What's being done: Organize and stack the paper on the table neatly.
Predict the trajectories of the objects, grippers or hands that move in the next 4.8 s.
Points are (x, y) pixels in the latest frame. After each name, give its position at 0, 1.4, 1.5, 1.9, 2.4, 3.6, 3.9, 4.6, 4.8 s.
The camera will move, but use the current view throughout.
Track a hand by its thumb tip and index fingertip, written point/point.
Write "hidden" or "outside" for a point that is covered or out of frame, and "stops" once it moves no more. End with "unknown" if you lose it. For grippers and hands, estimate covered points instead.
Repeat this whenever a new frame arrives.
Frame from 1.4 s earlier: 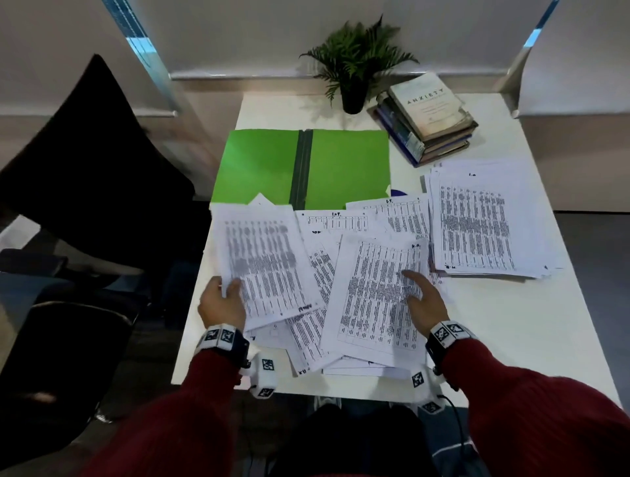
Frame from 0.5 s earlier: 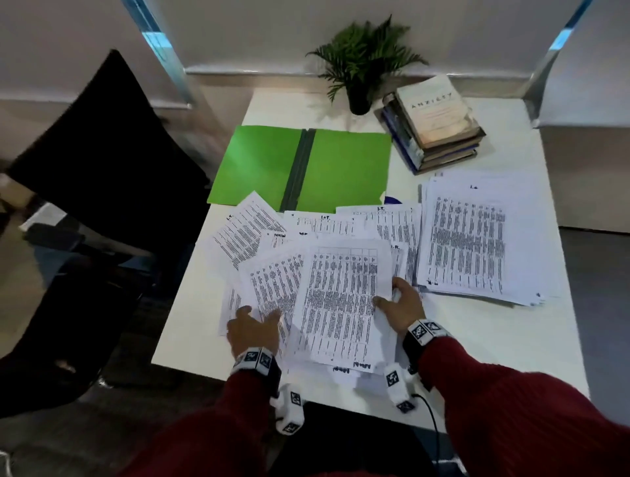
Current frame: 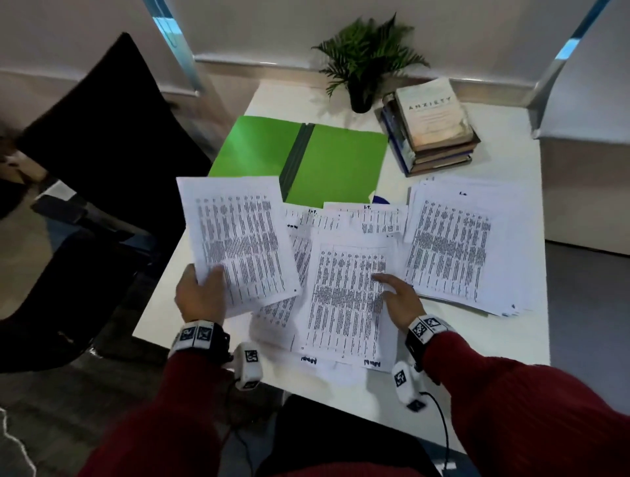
printed sheet: (239, 243) (347, 297) (343, 298) (371, 311) hidden hidden hidden hidden hidden
printed sheet: (285, 295) (270, 272) (263, 257) (320, 275) (381, 274) (465, 237) stops
printed sheet: (214, 224) (214, 224) (214, 224) (214, 224) (246, 231) (358, 281) (374, 302) (368, 309) hidden
printed sheet: hidden hidden hidden hidden (290, 296) (290, 296) (295, 299) (282, 248) (336, 296)
left hand: (218, 266)/(216, 275) (249, 286)/(234, 290) (236, 269)/(229, 276) (294, 289)/(288, 287) (278, 287)/(255, 263) (326, 337)/(340, 324) (284, 306)/(264, 277) (261, 248)/(257, 247) (315, 285)/(307, 278)
right hand: (388, 295)/(372, 278) (384, 304)/(376, 282) (385, 302)/(375, 284) (392, 272)/(372, 284) (412, 285)/(443, 258) (371, 277)/(375, 278) (394, 305)/(412, 289) (397, 316)/(406, 299) (411, 285)/(408, 290)

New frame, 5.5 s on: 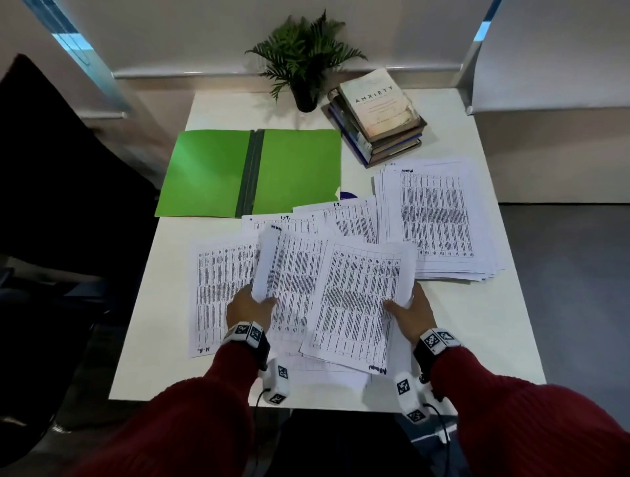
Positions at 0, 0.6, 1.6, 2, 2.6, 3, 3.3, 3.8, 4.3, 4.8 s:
printed sheet: (293, 280) (335, 299) (361, 308) hidden hidden hidden hidden hidden hidden hidden
printed sheet: hidden hidden (245, 226) (342, 300) (379, 267) (429, 220) stops
printed sheet: (222, 294) (222, 294) (222, 294) (222, 294) (225, 302) (253, 291) (265, 269) (527, 273) (478, 304) (422, 302)
printed sheet: hidden hidden hidden hidden (326, 313) (326, 313) (326, 313) (326, 313) (319, 312) (263, 264)
left hand: (276, 298)/(262, 296) (311, 304)/(297, 296) (209, 245)/(204, 247) (308, 301)/(303, 297) (230, 312)/(182, 321) (215, 314)/(204, 327) (210, 293)/(201, 316) (354, 290)/(349, 300) (309, 298)/(283, 260) (221, 228)/(218, 224)
right hand: (386, 301)/(400, 282) (384, 272)/(394, 272) (381, 313)/(399, 287) (384, 277)/(381, 287) (410, 280)/(425, 252) (458, 225)/(475, 202) (463, 222)/(475, 195) (406, 269)/(401, 264) (436, 298)/(438, 292) (419, 292)/(419, 289)

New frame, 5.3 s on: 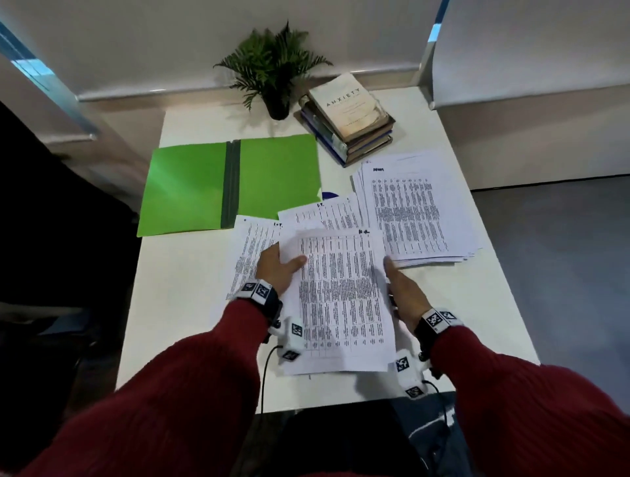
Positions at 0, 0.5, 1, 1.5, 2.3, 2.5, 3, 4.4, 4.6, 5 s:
printed sheet: (337, 298) (336, 303) (400, 230) (414, 209) (415, 195) stops
printed sheet: (254, 261) (265, 272) (266, 266) (302, 248) (399, 257) (399, 260) (397, 254) hidden hidden hidden
printed sheet: hidden hidden (333, 302) (333, 302) (307, 292) (302, 293) (274, 292) (385, 273) (384, 272) (389, 270)
printed sheet: (325, 216) (325, 216) (325, 216) (325, 216) (325, 216) (325, 216) (325, 216) (319, 243) (304, 234) (322, 232)
left hand: (306, 254)/(292, 249) (255, 281)/(235, 274) (238, 281)/(226, 290) (283, 283)/(279, 284) (308, 269)/(281, 233) (301, 270)/(270, 240) (266, 244)/(262, 235) (325, 247)/(292, 255) (288, 230)/(264, 234) (295, 219)/(288, 213)
right hand: (379, 260)/(373, 278) (375, 303)/(375, 271) (445, 240)/(445, 212) (450, 202)/(456, 177) (420, 246)/(422, 232) (422, 251)/(423, 237) (422, 247)/(420, 234) (413, 262)/(421, 238) (414, 261)/(422, 240) (421, 259)/(426, 233)

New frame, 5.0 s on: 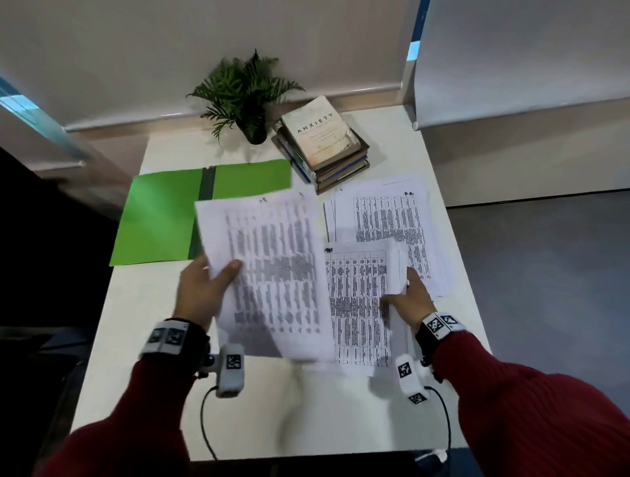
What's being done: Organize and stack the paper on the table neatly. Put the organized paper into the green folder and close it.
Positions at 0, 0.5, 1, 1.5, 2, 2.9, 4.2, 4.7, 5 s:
thick stack of printed papers: (386, 228) (386, 228) (386, 228) (384, 241) (379, 244) (294, 198) (253, 286) (255, 282) (252, 280)
printed sheet: (268, 275) (352, 312) (365, 268) (387, 238) (382, 242) hidden hidden hidden hidden
left hand: (237, 263)/(232, 256) (328, 294)/(304, 287) (346, 263)/(335, 253) (360, 242)/(328, 234) (367, 243)/(329, 249) (269, 231)/(256, 231) (218, 305)/(209, 289) (229, 317)/(218, 298) (222, 304)/(211, 295)
right hand: (383, 300)/(392, 271) (380, 304)/(391, 275) (387, 269)/(407, 240) (411, 236)/(435, 219) (398, 239)/(426, 229) (314, 218)/(321, 216) (261, 301)/(274, 279) (258, 308)/(271, 282) (258, 298)/(272, 275)

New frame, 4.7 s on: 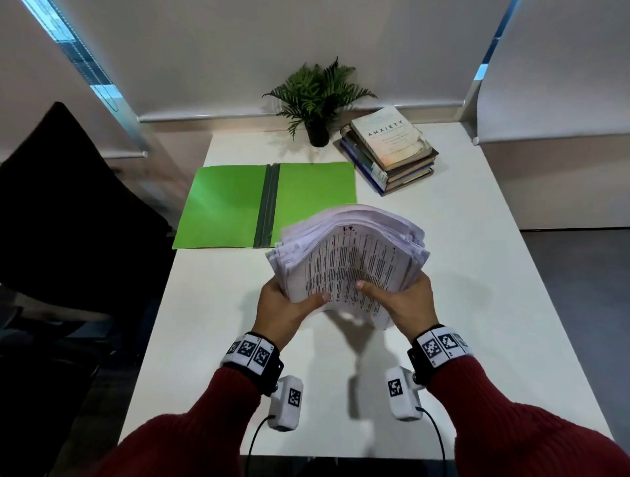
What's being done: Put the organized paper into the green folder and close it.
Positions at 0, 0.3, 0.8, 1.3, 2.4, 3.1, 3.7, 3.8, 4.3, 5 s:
thick stack of printed papers: (348, 264) (348, 261) (367, 242) (320, 240) (341, 284) (331, 285) (307, 239) (299, 235) (335, 241) (333, 276)
left hand: (325, 295)/(312, 276) (320, 281)/(309, 271) (307, 295)/(297, 286) (275, 278)/(272, 249) (295, 294)/(280, 286) (294, 305)/(287, 297) (283, 261)/(267, 228) (274, 257)/(258, 225) (305, 255)/(297, 249) (309, 281)/(297, 264)
right hand: (360, 286)/(373, 262) (363, 275)/(378, 254) (383, 261)/(391, 246) (427, 232)/(421, 207) (375, 291)/(386, 276) (367, 296)/(375, 289) (382, 271)/(382, 262) (383, 264)/(379, 239) (343, 256)/(356, 236) (346, 269)/(364, 232)

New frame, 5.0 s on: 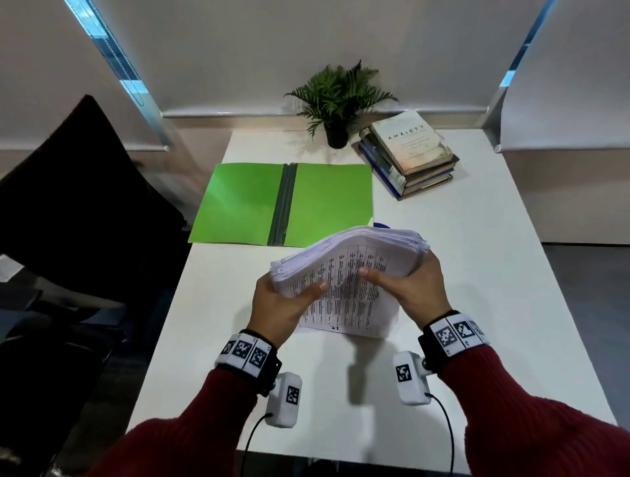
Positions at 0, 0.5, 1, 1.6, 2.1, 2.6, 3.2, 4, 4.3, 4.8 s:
green folder: (282, 204) (282, 204) (282, 204) (282, 204) (282, 204) (282, 204) (290, 197) (295, 288) (294, 299) (290, 300)
thick stack of printed papers: (349, 278) (346, 271) (353, 270) (356, 270) (354, 258) (383, 243) (429, 190) (407, 242) (383, 277) (349, 294)
left hand: (325, 282)/(313, 264) (323, 280)/(318, 273) (327, 287)/(324, 282) (324, 285)/(319, 283) (325, 244)/(314, 236) (349, 220)/(343, 223) (322, 225)/(291, 210) (340, 329)/(299, 301) (292, 327)/(260, 299) (231, 338)/(173, 324)
right hand: (363, 272)/(382, 236) (358, 268)/(376, 241) (360, 279)/(371, 267) (359, 290)/(371, 281) (371, 276)/(376, 266) (404, 247)/(411, 234) (448, 195)/(455, 189) (429, 254)/(435, 237) (407, 287)/(412, 271) (363, 303)/(373, 280)

